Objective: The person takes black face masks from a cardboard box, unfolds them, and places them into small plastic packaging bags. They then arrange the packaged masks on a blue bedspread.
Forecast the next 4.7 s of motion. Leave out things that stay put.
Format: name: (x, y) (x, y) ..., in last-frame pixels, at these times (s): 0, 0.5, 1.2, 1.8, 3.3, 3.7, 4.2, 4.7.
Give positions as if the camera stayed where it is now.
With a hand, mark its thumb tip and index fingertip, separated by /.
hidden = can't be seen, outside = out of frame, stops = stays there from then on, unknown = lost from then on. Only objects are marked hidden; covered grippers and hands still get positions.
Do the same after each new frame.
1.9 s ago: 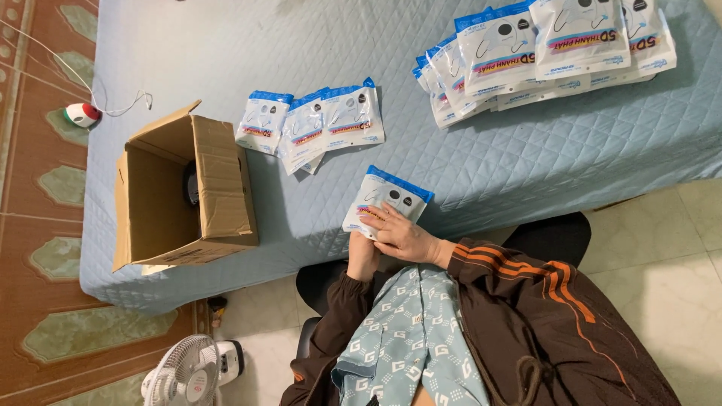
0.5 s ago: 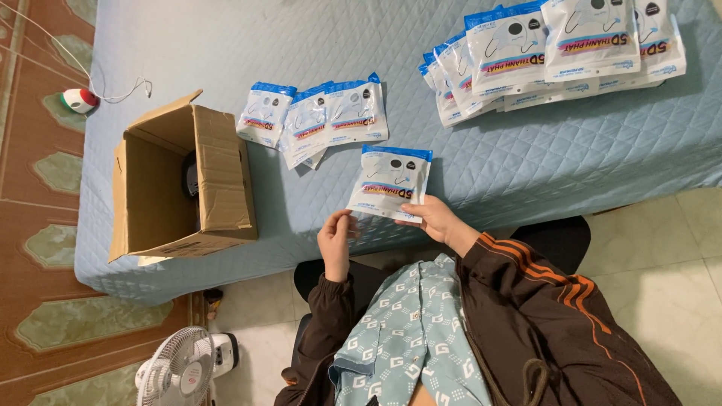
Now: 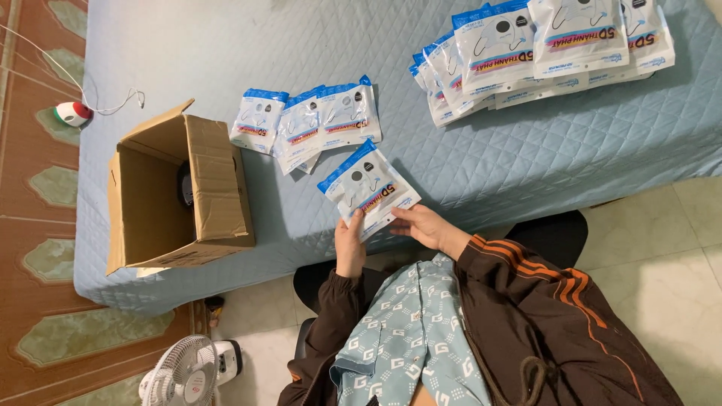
white and blue mask package: (368, 189) (438, 98) (514, 34) (505, 47) stops
stack of black face masks: (186, 184) (186, 184) (186, 184) (186, 184) (186, 184) (186, 169) (185, 167) (139, 160)
left hand: (361, 204)/(360, 200) (382, 211)/(366, 190) (384, 212)/(367, 188) (384, 213)/(365, 190) (201, 164)/(195, 178) (218, 173)/(202, 177) (219, 172)/(207, 174) (170, 160)/(152, 154)
right hand: (390, 207)/(387, 208) (453, 117)/(451, 125) (534, 54)/(538, 54) (424, 150)/(426, 134) (360, 164)/(368, 140) stops

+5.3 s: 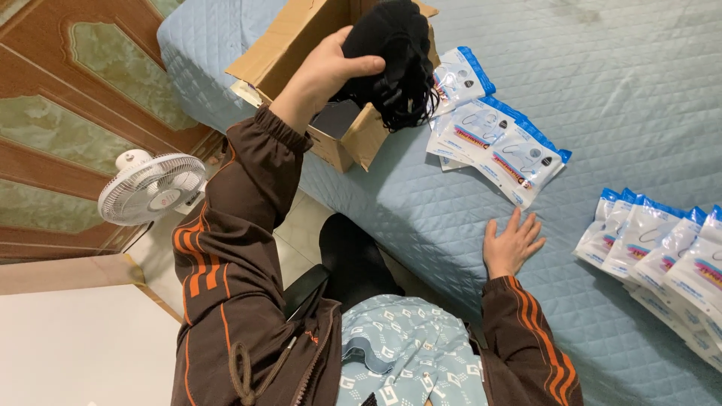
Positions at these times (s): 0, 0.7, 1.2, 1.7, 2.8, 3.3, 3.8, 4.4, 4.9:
stack of black face masks: (393, 56) (488, 239) (483, 267) (550, 323) (543, 298) (539, 294) (533, 284) stops
black face mask: hidden hidden hidden hidden hidden (611, 344) (511, 280) (533, 303) (521, 305)
left hand: (384, 66)/(379, 40) (480, 225)/(481, 193) (467, 229)/(466, 213) (509, 287)/(543, 294) (507, 259)/(506, 248) (490, 234)/(493, 228) (452, 218)/(454, 208) (485, 245)/(495, 226) (487, 239)/(492, 227)
right hand: (494, 221)/(520, 209) (505, 217)/(503, 204) (491, 258)/(500, 238) (587, 291)/(531, 269) (540, 276)/(524, 260) (534, 280)/(530, 260) (543, 279)/(534, 263) (538, 281)/(528, 262) (532, 285)/(534, 264)

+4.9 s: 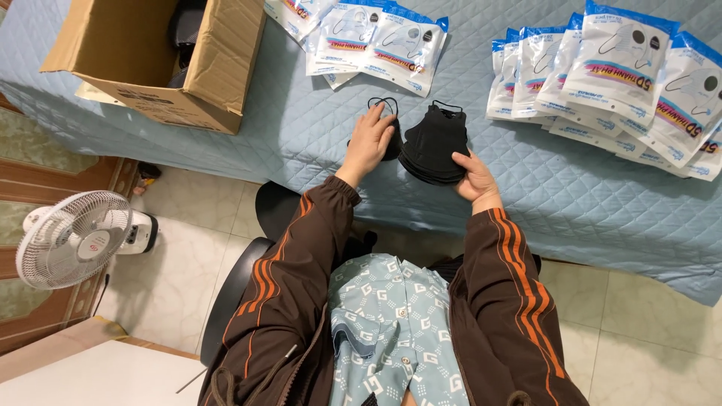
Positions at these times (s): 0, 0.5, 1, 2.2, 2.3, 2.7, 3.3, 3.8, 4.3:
left hand: (392, 128)/(395, 116) (411, 134)/(407, 130) (356, 134)/(355, 129) (376, 118)/(377, 117) (382, 112)/(377, 77) (406, 143)/(397, 139) (392, 141)/(390, 136) (354, 127)/(354, 122) (348, 139)/(347, 132)

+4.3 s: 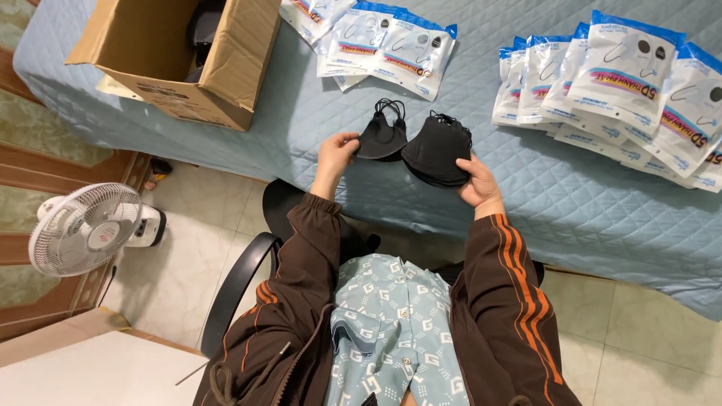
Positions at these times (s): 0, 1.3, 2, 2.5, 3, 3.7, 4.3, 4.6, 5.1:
black face mask: hidden hidden hidden (423, 138) (382, 128) (381, 138) (387, 143) stops
left hand: (358, 142)/(357, 135) (386, 142)/(385, 137) (417, 131)/(405, 124) (403, 141)/(401, 141) (363, 124)/(363, 121) (361, 139)/(361, 128) (377, 140)/(373, 125) (393, 130)/(391, 126) (413, 149)/(402, 136)

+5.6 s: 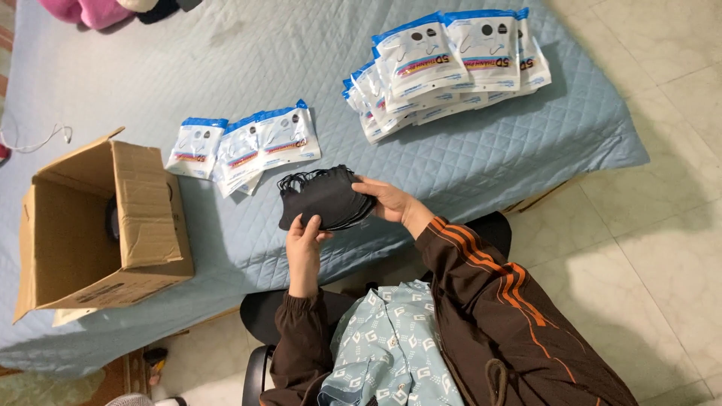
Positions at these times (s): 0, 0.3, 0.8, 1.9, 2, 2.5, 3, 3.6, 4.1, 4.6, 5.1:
stack of black face masks: (341, 198) (349, 202) (347, 205) (355, 192) (355, 194) (348, 201) (341, 208) (350, 202) (359, 190) (356, 191) (349, 201)
black face mask: (327, 202) (337, 204) (336, 207) (292, 204) (294, 203) (300, 202) (277, 202) (277, 202) hidden hidden hidden
black face mask: hidden hidden hidden hidden hidden hidden hidden (185, 248) (200, 230) (260, 212) (247, 218)
left hand: (317, 215)/(317, 211) (323, 219)/(323, 210) (316, 223)/(313, 227) (284, 215)/(278, 206) (286, 214)/(279, 205) (293, 214)/(285, 205) (302, 219)/(303, 213) (273, 230)/(273, 227) (264, 219)/(262, 213) (293, 210)/(287, 202) (293, 213)/(280, 209)
right hand: (351, 189)/(344, 177) (357, 205)/(344, 193) (358, 214)/(351, 203) (374, 200)/(364, 192) (376, 202)/(365, 195) (371, 209)/(358, 200) (358, 217)/(349, 208) (365, 205)/(359, 202) (373, 193)/(369, 191) (371, 194)/(365, 193) (365, 205)/(358, 203)

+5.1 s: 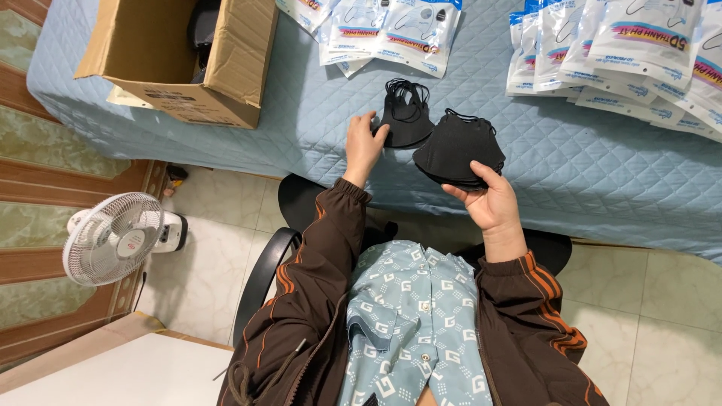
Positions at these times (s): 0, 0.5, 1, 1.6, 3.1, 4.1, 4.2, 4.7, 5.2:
black face mask: hidden hidden (424, 149) (379, 122) (402, 117) (402, 117) (402, 117) hidden hidden
black face mask: hidden hidden hidden hidden hidden (387, 142) (384, 134) (405, 117) (405, 121)
left hand: (386, 125)/(374, 114) (419, 159)/(411, 148) (400, 150)/(399, 150) (362, 127)/(359, 117) (418, 157)/(412, 146) (363, 140)/(364, 136) (359, 133)/(359, 127) (384, 120)/(385, 115) (387, 127)/(375, 119)
right hand: (475, 165)/(468, 157) (461, 167)/(456, 161) (464, 164)/(456, 159) (492, 159)/(482, 154) (477, 160)/(460, 157) (487, 160)/(474, 155) (488, 160)/(475, 155) (495, 158)/(482, 152) (483, 160)/(474, 154)

